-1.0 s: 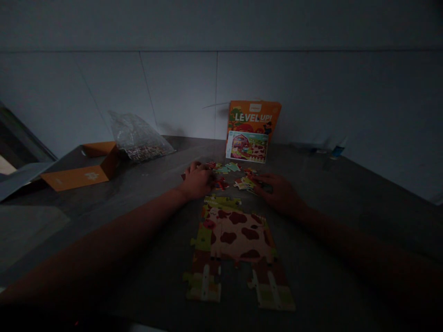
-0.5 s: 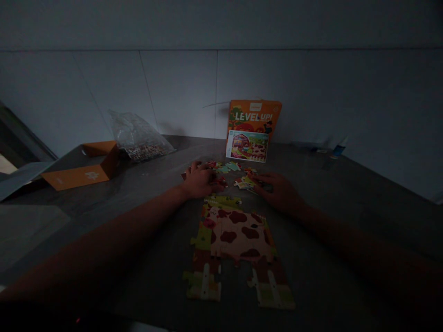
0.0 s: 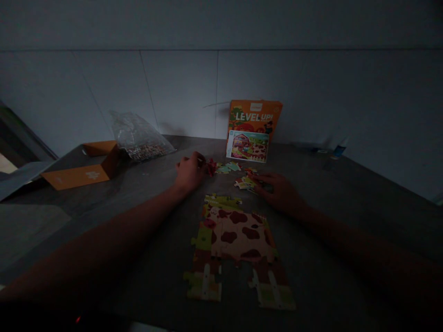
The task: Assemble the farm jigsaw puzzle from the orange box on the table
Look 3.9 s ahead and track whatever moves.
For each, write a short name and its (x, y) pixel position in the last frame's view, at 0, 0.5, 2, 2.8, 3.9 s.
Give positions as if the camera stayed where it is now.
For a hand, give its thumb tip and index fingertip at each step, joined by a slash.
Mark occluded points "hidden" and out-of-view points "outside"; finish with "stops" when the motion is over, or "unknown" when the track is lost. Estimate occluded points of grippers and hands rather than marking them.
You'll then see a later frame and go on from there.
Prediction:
left hand: (207, 165)/(205, 162) (215, 176)/(217, 170) unknown

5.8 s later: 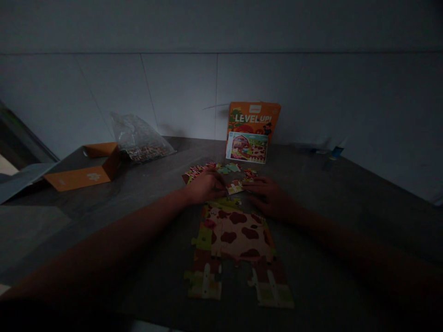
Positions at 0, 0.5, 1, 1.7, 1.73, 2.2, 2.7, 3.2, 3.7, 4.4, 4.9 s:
brown and green fence puzzle piece: (235, 187) (233, 187) (225, 175) hidden hidden hidden hidden hidden hidden hidden hidden
left hand: (228, 193)/(227, 197) (226, 190)/(225, 190) (217, 179)/(215, 180) (212, 167)/(206, 165) (212, 168)/(207, 165) (213, 169)/(213, 169) (231, 197)/(241, 196) (228, 193)/(237, 197) (230, 195)/(236, 191) (227, 183)/(230, 185) (205, 171)/(207, 171)
right hand: (250, 198)/(240, 189) (250, 198)/(240, 190) (252, 192)/(246, 185) (253, 190)/(247, 183) (253, 190)/(247, 183) (252, 189)/(247, 182) (252, 191)/(250, 189) (251, 190)/(250, 191) (249, 191)/(249, 192) (247, 192)/(247, 193) (247, 191)/(247, 187)

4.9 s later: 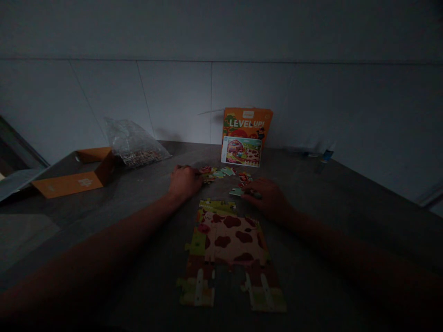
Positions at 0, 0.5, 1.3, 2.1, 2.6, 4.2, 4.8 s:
teal puzzle piece: (236, 192) (237, 188) (237, 185) (210, 183) (210, 183) (210, 183) hidden
left hand: (200, 175)/(202, 175) (220, 199)/(236, 185) (219, 195)/(232, 187) (322, 242)/(331, 241) (321, 234)/(317, 231) (269, 195)/(266, 193) (224, 194)/(231, 185)
right hand: (241, 195)/(241, 191) (244, 191)/(242, 188) (244, 191)/(241, 188) (248, 187)/(246, 182) (252, 185)/(248, 183) (254, 186)/(251, 185) (246, 194)/(245, 188)

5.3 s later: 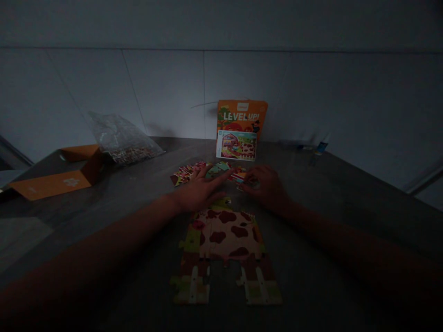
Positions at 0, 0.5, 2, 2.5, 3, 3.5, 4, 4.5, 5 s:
left hand: (225, 195)/(232, 172) (219, 184)/(214, 163) (225, 202)/(231, 173) (225, 207)/(234, 175) (218, 188)/(217, 167) (215, 188)/(216, 173) (234, 210)/(247, 195) (210, 172)/(213, 168) (209, 177)/(204, 168)
right hand: (241, 185)/(245, 183) (247, 183)/(253, 170) (251, 178)/(248, 175) (245, 182)/(243, 181) (248, 187)/(250, 174) (252, 185)/(250, 173) (251, 177)/(248, 176) (248, 183)/(246, 178) (248, 184)/(247, 176)

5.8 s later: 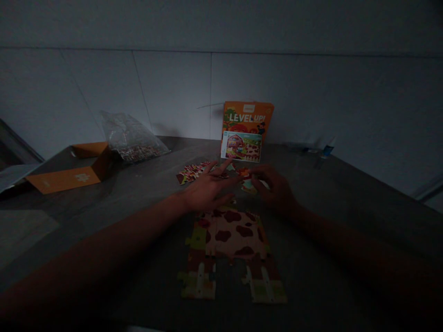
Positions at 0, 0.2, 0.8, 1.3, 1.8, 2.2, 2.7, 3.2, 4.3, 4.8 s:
red and white barn puzzle piece: hidden hidden (216, 164) (229, 170) (248, 181) hidden hidden hidden hidden hidden
left hand: (232, 196)/(244, 177) (220, 179)/(221, 164) (215, 179)/(217, 163) (221, 184)/(227, 168) (229, 201)/(245, 180) (214, 181)/(211, 167) (215, 182)/(212, 168) (211, 176)/(209, 166) (214, 183)/(206, 172) (210, 180)/(201, 172)
right hand: (253, 179)/(248, 174) (262, 180)/(259, 169) (262, 184)/(263, 175) (266, 183)/(261, 175) (252, 181)/(251, 183) (260, 178)/(264, 175) (260, 179)/(258, 175) (258, 180)/(254, 177) (251, 183)/(252, 180) (251, 182)/(251, 179)

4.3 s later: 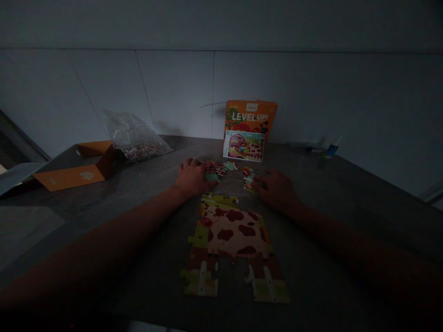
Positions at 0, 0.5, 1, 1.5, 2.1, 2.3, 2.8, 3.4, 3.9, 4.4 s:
brown and green fence puzzle piece: hidden hidden hidden hidden hidden hidden (207, 178) (220, 191) (235, 206) (237, 218)
pale blue sky puzzle piece: (211, 176) (210, 176) (225, 181) (243, 176) (245, 179) hidden hidden hidden hidden hidden
green and white puzzle piece: hidden hidden hidden hidden (212, 172) (227, 175) (247, 180) stops
left hand: (216, 182)/(208, 171) (213, 179)/(203, 171) (222, 171)/(223, 172) (211, 173)/(205, 168) (213, 178)/(211, 167) (224, 173)/(226, 167) (184, 158)/(187, 159) (209, 182)/(198, 175) (239, 197)/(233, 197) (233, 209)/(237, 207)
right hand: (254, 182)/(254, 179) (254, 182)/(253, 179) (247, 199)/(234, 180) (249, 185)/(246, 171) (249, 186)/(248, 180) (245, 199)/(234, 178) (250, 185)/(247, 178) (254, 181)/(259, 191) (241, 199)/(245, 207) (241, 211)/(250, 217)

